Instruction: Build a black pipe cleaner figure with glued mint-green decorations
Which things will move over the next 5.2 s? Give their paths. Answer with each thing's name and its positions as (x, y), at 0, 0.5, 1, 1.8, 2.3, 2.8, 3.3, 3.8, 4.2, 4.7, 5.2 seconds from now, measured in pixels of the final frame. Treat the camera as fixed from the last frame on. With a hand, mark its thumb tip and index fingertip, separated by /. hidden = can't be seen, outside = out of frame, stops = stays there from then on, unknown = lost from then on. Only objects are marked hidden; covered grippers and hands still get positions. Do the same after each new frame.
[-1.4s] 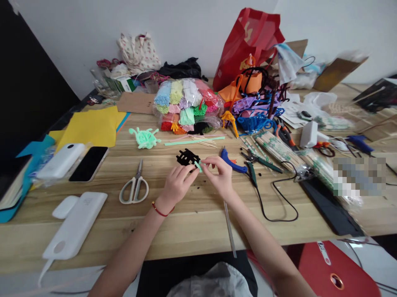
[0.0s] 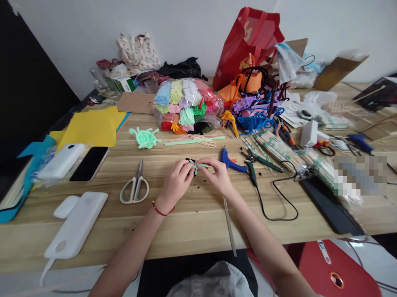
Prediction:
black pipe cleaner figure with mint-green top: (194, 166) (196, 169) (196, 169) (199, 174) (198, 173) (195, 173) (194, 165) (209, 187) (208, 179) (209, 187) (205, 179)
left hand: (192, 171)/(195, 168) (196, 174)/(198, 170) (194, 172)/(196, 171) (195, 169)/(195, 171) (194, 169)/(194, 166) (192, 171)/(195, 169) (183, 165)/(186, 164) (195, 177)/(199, 177) (196, 176)/(198, 176) (196, 173)/(196, 176) (196, 173)/(194, 175)
right hand: (199, 167)/(196, 164) (200, 165)/(200, 165) (197, 169)/(197, 163) (198, 170)/(196, 164) (200, 171)/(195, 162) (197, 171)/(196, 157) (206, 159)/(204, 157) (201, 177)/(198, 179) stops

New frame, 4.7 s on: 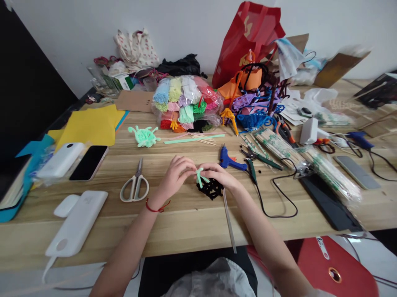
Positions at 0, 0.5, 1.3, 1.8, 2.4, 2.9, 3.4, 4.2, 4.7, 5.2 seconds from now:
black pipe cleaner figure with mint-green top: (209, 185) (205, 177) (205, 183) (206, 187) (206, 194) (205, 192) (198, 182) (200, 188) (200, 185) (204, 190)
right hand: (199, 174)/(197, 179) (199, 176)/(197, 177) (199, 170)/(198, 176) (198, 174)/(195, 176) (196, 181)/(194, 181) (196, 179)/(193, 180) (197, 167)/(199, 168) (196, 166)/(198, 167) (198, 167)/(198, 167) (195, 170)/(196, 172)

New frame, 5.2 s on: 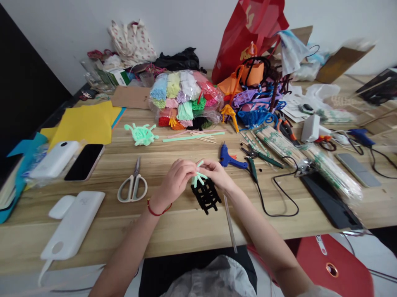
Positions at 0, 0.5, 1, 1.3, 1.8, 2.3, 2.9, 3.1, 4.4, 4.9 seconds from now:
black pipe cleaner figure with mint-green top: (204, 191) (203, 186) (203, 171) (203, 172) (203, 172) (203, 171) (203, 171) (200, 176) (201, 189) (200, 187)
left hand: (193, 174)/(196, 175) (192, 173)/(195, 173) (191, 167)/(192, 168) (192, 165)/(191, 167) (189, 166)/(191, 165) (192, 167)/(191, 173) (190, 164)/(191, 164) (193, 169)/(193, 166) (193, 172)/(193, 173) (193, 170)/(188, 173)

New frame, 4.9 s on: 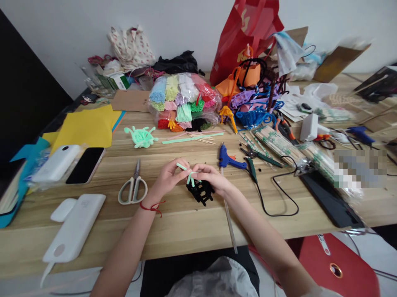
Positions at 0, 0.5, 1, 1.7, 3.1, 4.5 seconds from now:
black pipe cleaner figure with mint-green top: (199, 187) (196, 177) (188, 167) (184, 163) (187, 165) (178, 161)
green-handled wire cutters: (254, 155) (254, 155) (254, 155) (254, 156) (275, 152) (215, 157)
left hand: (191, 171)/(187, 174) (182, 161)/(186, 161) (198, 179)/(193, 159) (194, 171)/(183, 153) (198, 174)/(187, 155) (190, 169)/(172, 146)
right hand: (191, 176)/(193, 177) (191, 170)/(193, 169) (195, 163)/(194, 160) (245, 170)/(257, 157) (272, 162)/(269, 153) (212, 169)/(213, 152)

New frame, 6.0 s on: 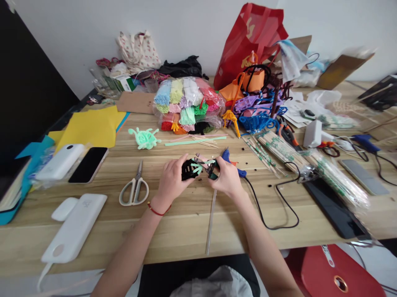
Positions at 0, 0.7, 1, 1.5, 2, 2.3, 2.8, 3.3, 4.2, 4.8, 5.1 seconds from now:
green-handled wire cutters: (210, 167) (224, 162) (222, 161) (209, 166) (208, 166) (208, 167) (208, 167) (209, 167) (221, 161) (252, 159) (251, 161)
left hand: (195, 175)/(188, 154) (197, 175)/(181, 151) (189, 170)/(179, 151) (181, 170)/(183, 155) (179, 170)/(184, 155) (180, 171)/(184, 156) (180, 171)/(185, 156) (180, 171)/(185, 156) (197, 173)/(183, 152) (195, 175)/(184, 154) (193, 174)/(179, 157)
right hand: (212, 176)/(216, 170) (218, 175)/(214, 162) (215, 175)/(216, 148) (210, 177)/(211, 161) (211, 177)/(211, 163) (210, 177)/(210, 162) (212, 177)/(211, 164) (213, 177)/(212, 166) (218, 168)/(226, 149) (245, 157)/(257, 152) (214, 160)/(214, 159)

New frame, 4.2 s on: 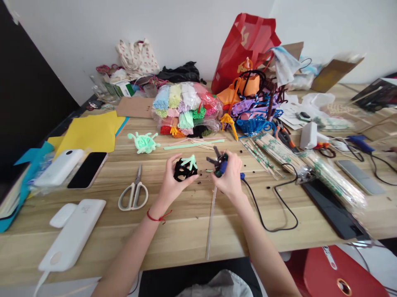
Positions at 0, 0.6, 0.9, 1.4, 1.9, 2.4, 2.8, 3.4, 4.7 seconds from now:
black pipe cleaner figure with mint-green top: (185, 168) (184, 170) (184, 170) (190, 170) (192, 168) (193, 170) (193, 171) (198, 173) (191, 174)
green-handled wire cutters: (220, 164) (250, 162) stops
left hand: (196, 176)/(182, 156) (194, 178)/(183, 157) (192, 177)/(178, 160) (182, 172)/(176, 162) (179, 164)/(178, 161) (179, 166)/(177, 166) (181, 167)/(179, 168) (181, 169)/(181, 169) (193, 182)/(192, 159)
right hand: (217, 170)/(224, 152) (243, 159)/(255, 154) (212, 163)/(212, 162) (196, 174)/(198, 165) (200, 169)/(200, 162) (196, 179)/(199, 155) (195, 179)/(193, 161) (197, 180)/(197, 172) (208, 164)/(193, 160)

